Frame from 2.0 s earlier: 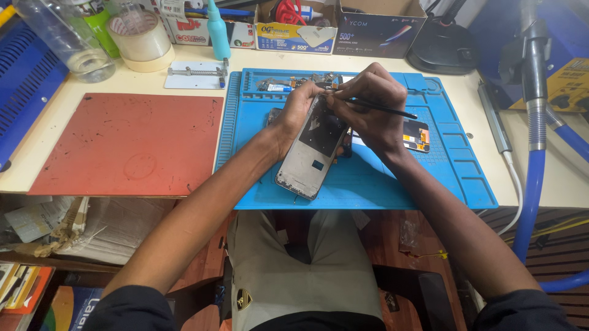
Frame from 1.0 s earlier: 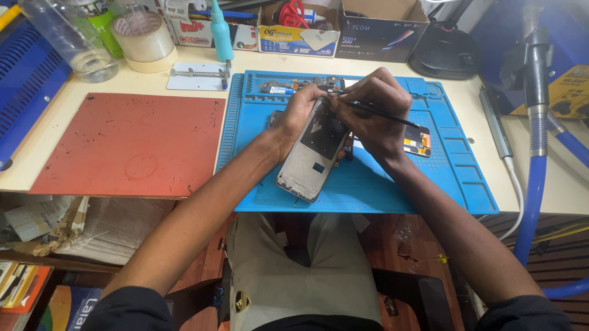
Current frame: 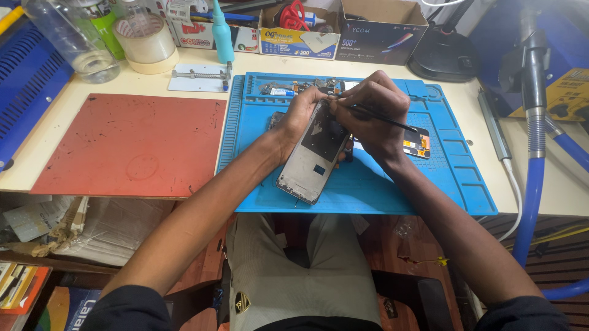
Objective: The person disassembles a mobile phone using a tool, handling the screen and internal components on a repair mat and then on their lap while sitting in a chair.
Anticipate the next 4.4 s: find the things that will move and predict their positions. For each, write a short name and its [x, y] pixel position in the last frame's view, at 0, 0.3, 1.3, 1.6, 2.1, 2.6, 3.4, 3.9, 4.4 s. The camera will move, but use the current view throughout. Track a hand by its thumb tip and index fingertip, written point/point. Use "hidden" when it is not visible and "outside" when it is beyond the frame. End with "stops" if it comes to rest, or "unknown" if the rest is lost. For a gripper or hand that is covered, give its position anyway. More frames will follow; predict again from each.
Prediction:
grey phone frame: [315, 151] [315, 144] [300, 290] [302, 292] [302, 290] [306, 294] [302, 304] [305, 301] outside
thin black scraping tool: [376, 116] [377, 114] [348, 274] [337, 271] [334, 268] [335, 271] [348, 281] [343, 274] outside
left hand: [325, 94]/[354, 121] [326, 89]/[354, 114] [302, 231]/[324, 243] [296, 239]/[319, 247] [292, 238]/[320, 251] [284, 245]/[307, 249] [276, 243]/[311, 243] [277, 241]/[311, 248] [291, 323]/outside
right hand: [333, 105]/[343, 103] [334, 101]/[346, 99] [310, 260]/[318, 257] [307, 263]/[311, 258] [305, 263]/[309, 259] [304, 266]/[308, 263] [311, 276]/[321, 271] [308, 272]/[314, 267] outside

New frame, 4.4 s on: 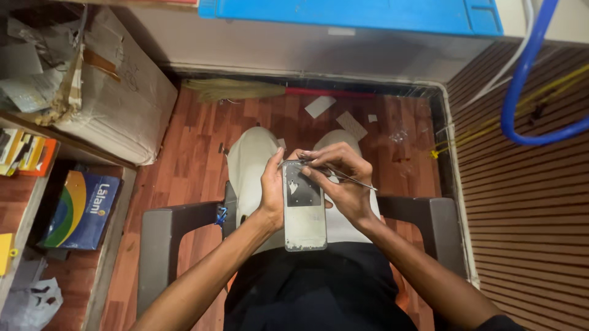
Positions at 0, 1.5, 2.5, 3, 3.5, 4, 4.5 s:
grey phone frame: [304, 205] [321, 243] [329, 242] [327, 233] [329, 237] [326, 243] [323, 237]
thin black scraping tool: [341, 176] [378, 224] [376, 226] [376, 230] [379, 227] [385, 225] [381, 221]
left hand: [279, 148]/[310, 157] [305, 182]/[342, 191] [316, 185]/[348, 196] [303, 170]/[343, 188] [307, 175]/[344, 195] [296, 173]/[346, 193] [293, 177]/[344, 191]
right hand: [307, 171]/[314, 164] [342, 216]/[351, 212] [339, 218]/[348, 206] [337, 216]/[347, 212] [341, 210]/[351, 209] [349, 206]/[360, 210] [344, 202]/[354, 207]

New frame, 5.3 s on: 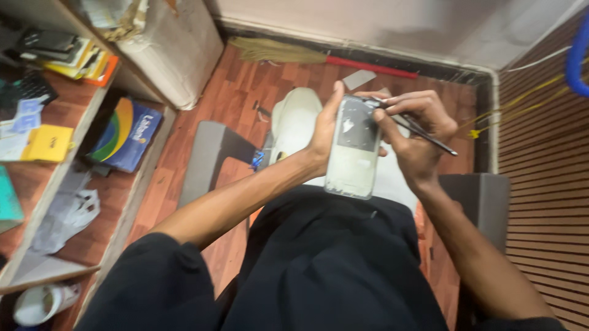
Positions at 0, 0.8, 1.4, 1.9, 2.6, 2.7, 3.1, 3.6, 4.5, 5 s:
grey phone frame: [354, 147] [370, 153] [369, 153] [369, 152] [367, 142] [364, 141] [360, 114] [361, 120] [362, 121] [374, 124]
thin black scraping tool: [421, 131] [405, 139] [399, 145] [396, 145] [393, 132] [389, 129] [386, 96] [388, 100] [394, 105] [402, 107]
left hand: [334, 82]/[382, 98] [347, 96]/[385, 96] [347, 98]/[383, 99] [349, 97]/[384, 99] [346, 88]/[380, 88] [342, 83]/[376, 86] [342, 56]/[374, 60] [349, 65]/[377, 68] [346, 59]/[383, 68] [357, 71]/[391, 66]
right hand: [379, 113]/[392, 111] [372, 123]/[382, 119] [369, 127]/[379, 127] [366, 126]/[374, 125] [365, 118]/[372, 115] [359, 115]/[369, 113] [355, 86]/[364, 81] [358, 92]/[366, 87] [366, 95]/[374, 91] [372, 93]/[383, 91]

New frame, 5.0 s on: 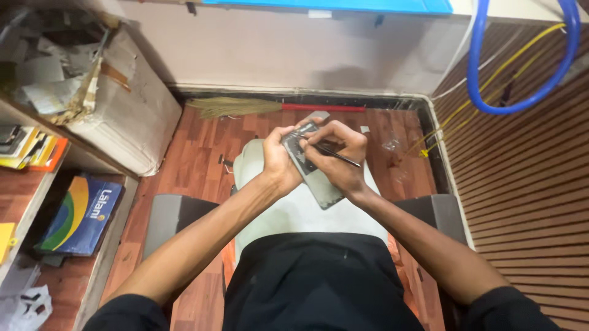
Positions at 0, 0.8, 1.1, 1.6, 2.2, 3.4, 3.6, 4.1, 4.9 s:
thin black scraping tool: [331, 153] [327, 156] [328, 158] [326, 155] [328, 158] [322, 156] [319, 162] [319, 160] [322, 156]
left hand: [290, 125]/[318, 117] [284, 123]/[308, 123] [283, 125]/[308, 123] [283, 126]/[309, 122] [283, 123]/[305, 119] [286, 130]/[302, 123] [284, 133]/[301, 127] [286, 129]/[302, 125] [289, 127]/[308, 123]
right hand: [303, 144]/[311, 141] [300, 144]/[308, 143] [299, 146]/[307, 145] [301, 144]/[308, 144] [299, 146]/[308, 143] [298, 147]/[303, 144] [294, 152]/[299, 148] [296, 150]/[301, 147] [299, 146]/[305, 144]

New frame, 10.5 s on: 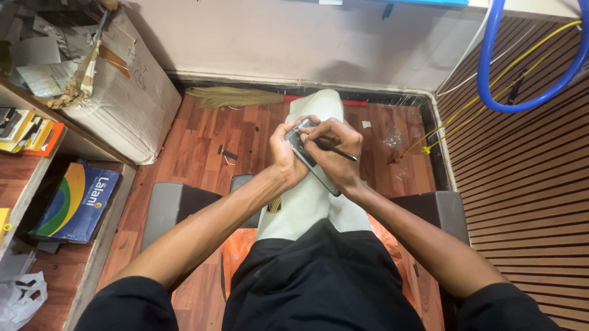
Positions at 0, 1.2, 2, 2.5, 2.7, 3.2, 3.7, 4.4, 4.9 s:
left hand: [291, 122]/[311, 117] [291, 121]/[314, 118] [291, 123]/[312, 119] [291, 123]/[309, 118] [292, 121]/[311, 117] [291, 124]/[312, 119] [289, 121]/[326, 120] [289, 116]/[327, 115] [282, 114]/[321, 115]

